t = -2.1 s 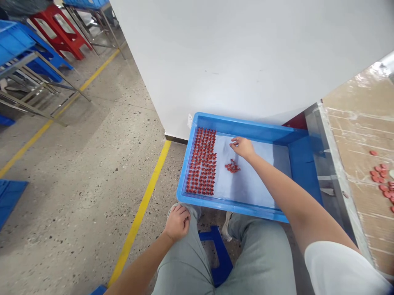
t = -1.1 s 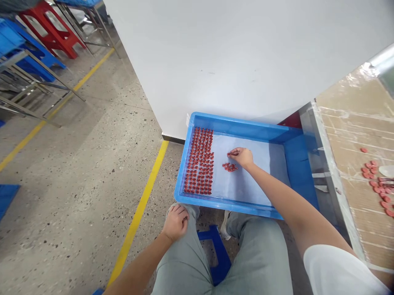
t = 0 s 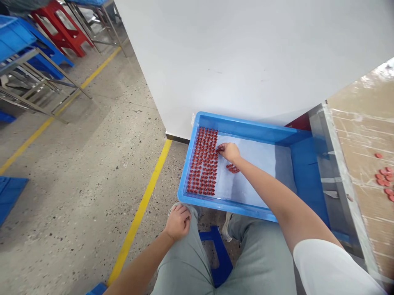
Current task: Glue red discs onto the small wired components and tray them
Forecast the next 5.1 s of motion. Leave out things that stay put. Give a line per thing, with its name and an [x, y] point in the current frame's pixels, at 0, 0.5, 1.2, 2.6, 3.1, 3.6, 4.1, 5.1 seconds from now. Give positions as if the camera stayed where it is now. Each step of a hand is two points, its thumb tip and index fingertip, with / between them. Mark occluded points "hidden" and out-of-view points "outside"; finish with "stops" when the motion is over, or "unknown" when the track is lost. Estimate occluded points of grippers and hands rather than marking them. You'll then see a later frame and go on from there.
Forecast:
wired component with red disc: hidden [230, 164] [224, 149] [219, 145] [218, 145] stops
wired component with red disc: hidden hidden hidden hidden hidden hidden [231, 167] [228, 151]
right hand: [219, 152]/[217, 149] [228, 168]/[228, 163] [226, 151]/[222, 146] [222, 147]/[217, 141] [218, 144]/[217, 145] [217, 144]/[217, 145] [228, 159]/[232, 156] [229, 155]/[228, 149]

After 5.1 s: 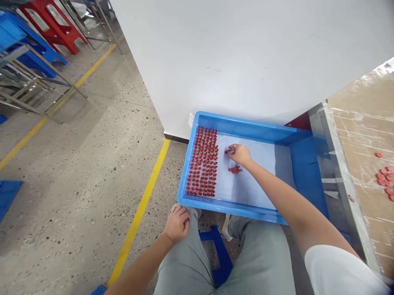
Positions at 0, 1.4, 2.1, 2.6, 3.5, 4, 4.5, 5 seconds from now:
wired component with red disc: [228, 152] [220, 144] stops
wired component with red disc: hidden hidden hidden hidden [238, 167] [238, 167] [238, 168] [247, 169]
right hand: [229, 156]/[228, 149] [219, 145]/[219, 142] [217, 146]/[219, 146] [217, 146]/[218, 146] [219, 141]/[219, 142] [236, 161]/[238, 158] [236, 171]/[240, 170] [245, 174]/[243, 170]

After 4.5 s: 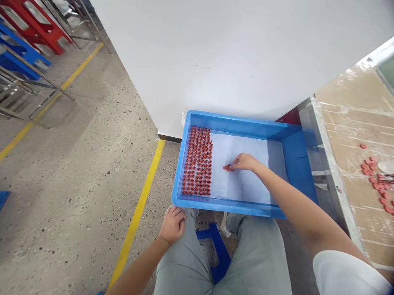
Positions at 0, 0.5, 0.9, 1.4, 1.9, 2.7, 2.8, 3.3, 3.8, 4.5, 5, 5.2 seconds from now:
wired component with red disc: [232, 166] [241, 166] [239, 167] [232, 149] [228, 147] [214, 139] [213, 138] [212, 140] [212, 140] [212, 140] hidden hidden
wired component with red disc: hidden hidden hidden [228, 166] [228, 166] [228, 166] [228, 166] [229, 166] [231, 153] [225, 146] [216, 138] [214, 137]
right hand: [230, 168]/[234, 167] [239, 171]/[237, 167] [237, 169]/[236, 169] [234, 152]/[230, 146] [225, 148]/[227, 144] [213, 141]/[213, 136] [214, 141]/[213, 135] [229, 167]/[229, 164] [228, 155]/[228, 155] [224, 147]/[225, 141] [216, 140]/[216, 136] [215, 138]/[214, 134]

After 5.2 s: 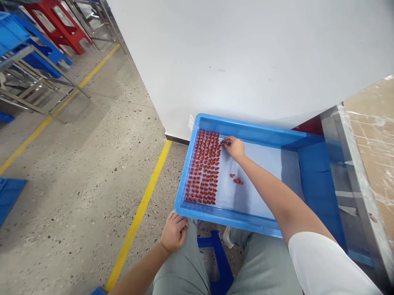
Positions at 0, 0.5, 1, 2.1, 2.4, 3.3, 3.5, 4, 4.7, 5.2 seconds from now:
wired component with red disc: [232, 175] [232, 175] [232, 176] [227, 142] [224, 140] [221, 140] stops
wired component with red disc: [235, 180] [235, 180] [235, 180] [235, 180] [235, 180] [235, 180] [235, 180] [235, 173] [234, 160] [229, 141]
right hand: [224, 144]/[224, 140] [224, 144]/[222, 139] [232, 170]/[234, 167] [227, 143]/[226, 137] [226, 141]/[224, 135] [230, 145]/[230, 143] [234, 174]/[234, 167] [234, 174]/[232, 174] [232, 161]/[233, 159] [228, 142]/[228, 140]

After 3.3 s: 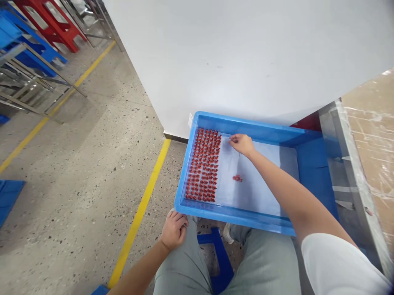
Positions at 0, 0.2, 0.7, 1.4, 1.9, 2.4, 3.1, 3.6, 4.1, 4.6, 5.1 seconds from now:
wired component with red disc: [235, 178] [235, 178] [234, 171] [233, 157] [228, 139] [223, 134] [222, 133] [219, 133] [219, 133] hidden hidden
wired component with red disc: [238, 179] [238, 179] [238, 179] [238, 179] [238, 179] [238, 179] [238, 179] [238, 179] [244, 181] [229, 187] [228, 190]
right hand: [229, 143]/[229, 141] [233, 172]/[233, 164] [233, 171]/[231, 171] [231, 159]/[232, 157] [227, 140]/[227, 138] [225, 136]/[223, 132] [224, 135]/[221, 132] [237, 139]/[236, 139] [244, 182]/[242, 178] [226, 191]/[225, 186] [229, 192]/[223, 190]

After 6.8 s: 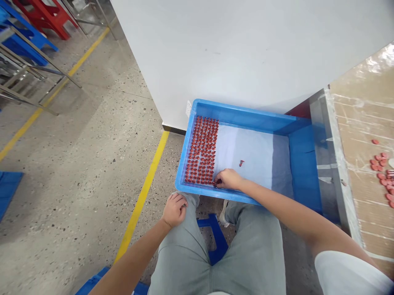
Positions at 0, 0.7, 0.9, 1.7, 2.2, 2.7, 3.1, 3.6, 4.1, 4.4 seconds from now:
wired component with red disc: [241, 163] [241, 163] [241, 163] [241, 163] [241, 163] [241, 163] [241, 163] [243, 164] [222, 175] [219, 177]
right hand: [218, 185]/[215, 183] [219, 186]/[219, 183] [218, 185]/[216, 183] [218, 184]/[215, 183] [217, 184]/[215, 182] [218, 184]/[214, 183] [237, 167]/[232, 163] [243, 165]/[238, 167] [222, 177]/[218, 178] [219, 179]/[216, 177]

